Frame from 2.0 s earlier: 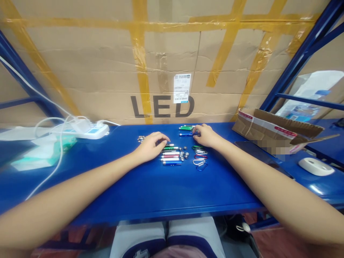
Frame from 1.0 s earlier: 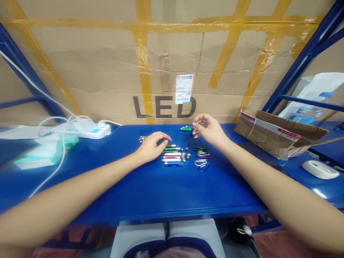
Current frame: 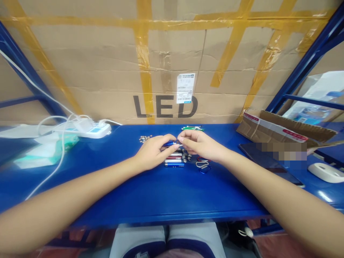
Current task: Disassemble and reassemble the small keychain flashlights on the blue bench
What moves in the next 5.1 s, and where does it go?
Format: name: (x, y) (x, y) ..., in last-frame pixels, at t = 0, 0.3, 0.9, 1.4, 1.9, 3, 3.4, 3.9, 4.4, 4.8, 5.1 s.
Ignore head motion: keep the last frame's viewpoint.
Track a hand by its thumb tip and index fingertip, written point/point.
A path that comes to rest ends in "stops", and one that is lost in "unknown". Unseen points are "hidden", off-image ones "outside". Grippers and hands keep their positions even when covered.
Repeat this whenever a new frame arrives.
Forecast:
blue carabiner clip: (181, 145) hidden hidden hidden (176, 145) (195, 144) stops
left hand: (177, 145)/(178, 144) (175, 142)/(173, 147) (175, 142)/(168, 153) (176, 143)/(167, 154) (170, 142)/(172, 152) (177, 143)/(175, 139) (176, 144)/(178, 141) (179, 146)/(179, 142) (181, 146)/(180, 152) (177, 137)/(175, 148) (157, 133)/(154, 139)
right hand: (176, 138)/(179, 143) (176, 143)/(182, 152) (176, 150)/(182, 154) (178, 151)/(183, 154) (178, 148)/(182, 149) (195, 139)/(197, 147) (193, 143)/(198, 144) (178, 138)/(182, 146) (178, 140)/(183, 148) (180, 135)/(184, 143) (186, 129)/(191, 138)

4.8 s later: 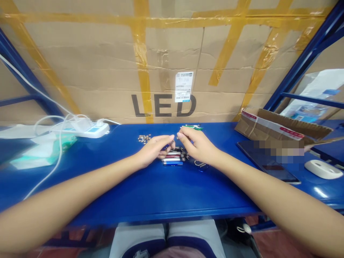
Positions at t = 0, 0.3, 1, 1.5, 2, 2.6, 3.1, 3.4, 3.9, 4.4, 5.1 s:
left hand: (176, 135)/(173, 147) (155, 132)/(153, 138) (149, 137)/(142, 138) (151, 130)/(151, 135) (165, 139)/(170, 140) (167, 141)/(174, 135) (170, 146)/(174, 137) (175, 151)/(177, 140) (175, 149)/(176, 140) (179, 161)/(180, 144) (179, 158)/(176, 135)
right hand: (179, 134)/(182, 142) (184, 128)/(190, 136) (183, 140)/(188, 147) (183, 141)/(190, 147) (182, 140)/(187, 147) (185, 139)/(186, 141) (198, 132)/(196, 127) (197, 133)/(196, 133) (198, 125)/(197, 127) (195, 118)/(195, 121) (190, 118)/(193, 123)

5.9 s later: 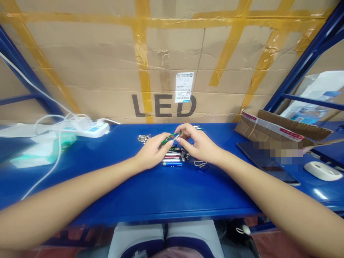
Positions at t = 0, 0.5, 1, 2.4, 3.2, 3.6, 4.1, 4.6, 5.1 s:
green keychain flashlight: (166, 140) (167, 145) hidden (163, 139) (166, 144) (168, 144) (165, 140) (163, 137) (159, 137)
green carabiner clip: (178, 135) hidden hidden (190, 137) hidden hidden hidden hidden hidden
left hand: (173, 141)/(175, 138) (173, 144)/(171, 150) (171, 139)/(166, 150) (172, 136)/(176, 135) (177, 144)/(176, 141) (176, 144)/(178, 143) (178, 143)/(175, 152) (167, 131)/(170, 136) (151, 135)/(147, 137)
right hand: (177, 139)/(176, 134) (175, 145)/(184, 151) (174, 144)/(183, 152) (193, 133)/(193, 141) (176, 136)/(181, 144) (177, 136)/(184, 144) (178, 137)/(182, 145) (184, 129)/(189, 137) (184, 136)/(188, 144)

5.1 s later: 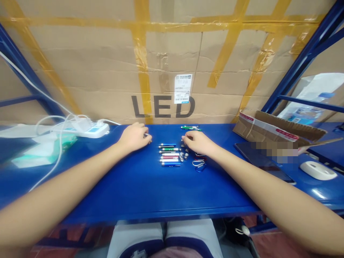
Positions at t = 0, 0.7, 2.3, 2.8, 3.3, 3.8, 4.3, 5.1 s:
green keychain flashlight: (187, 128) (187, 128) (189, 129) (181, 133) (167, 142) (167, 143) (167, 144) (167, 146)
green carabiner clip: (198, 130) (198, 130) hidden (187, 126) (175, 141) (176, 141) (174, 141) (176, 135)
left hand: (150, 135)/(146, 138) (160, 135)/(159, 138) (173, 152)/(177, 143) (172, 145)/(175, 134) (168, 144)/(171, 146) (172, 144)/(173, 144) (170, 142)/(169, 148) (176, 146)/(178, 146)
right hand: (183, 137)/(187, 144) (184, 140)/(188, 145) (196, 128)/(197, 132) (185, 120)/(189, 127) (172, 136)/(174, 138) (170, 143)/(179, 150) (172, 146)/(179, 153) (177, 138)/(180, 143)

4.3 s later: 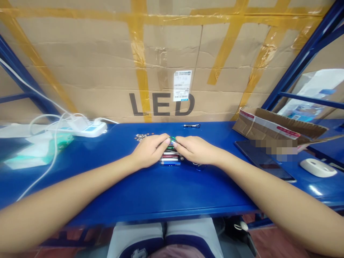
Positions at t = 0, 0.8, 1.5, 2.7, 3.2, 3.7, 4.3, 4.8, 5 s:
green keychain flashlight: (167, 143) (166, 145) (159, 133) (165, 146) (166, 146) hidden hidden hidden hidden
green carabiner clip: (174, 140) (176, 133) (193, 138) hidden hidden hidden hidden hidden hidden
left hand: (170, 141)/(169, 147) (176, 145)/(178, 145) (163, 132)/(167, 131) (174, 146)/(175, 144) (174, 145)/(176, 149) (177, 141)/(172, 151) (158, 130)/(155, 137) (145, 135)/(140, 135) (147, 135)/(139, 135)
right hand: (172, 145)/(179, 151) (177, 136)/(180, 142) (192, 134)/(196, 140) (174, 137)/(182, 145) (174, 137)/(180, 146) (176, 138)/(182, 145) (189, 120)/(192, 130) stops

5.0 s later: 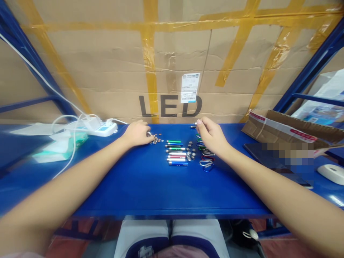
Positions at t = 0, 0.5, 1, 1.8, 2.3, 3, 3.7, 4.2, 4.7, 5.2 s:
black keychain flashlight: (194, 127) (194, 127) (194, 127) (194, 127) (196, 125) (174, 138) (172, 143) (173, 144) (174, 146) (173, 151)
left hand: (155, 136)/(147, 135) (155, 127)/(154, 133) (177, 136)/(177, 136) (190, 126)/(190, 121) (195, 128)/(195, 127) (170, 131)/(173, 135) (181, 143)/(178, 150) (178, 139)/(171, 148) (178, 140)/(179, 150) (186, 142)/(182, 149)
right hand: (197, 121)/(201, 130) (196, 125)/(202, 133) (202, 133)/(202, 138) (196, 138)/(200, 143) (197, 130)/(195, 130) (182, 135)/(177, 138) (180, 138)/(181, 140) (180, 147)/(185, 152) (181, 145)/(186, 149) (183, 143)/(188, 147)

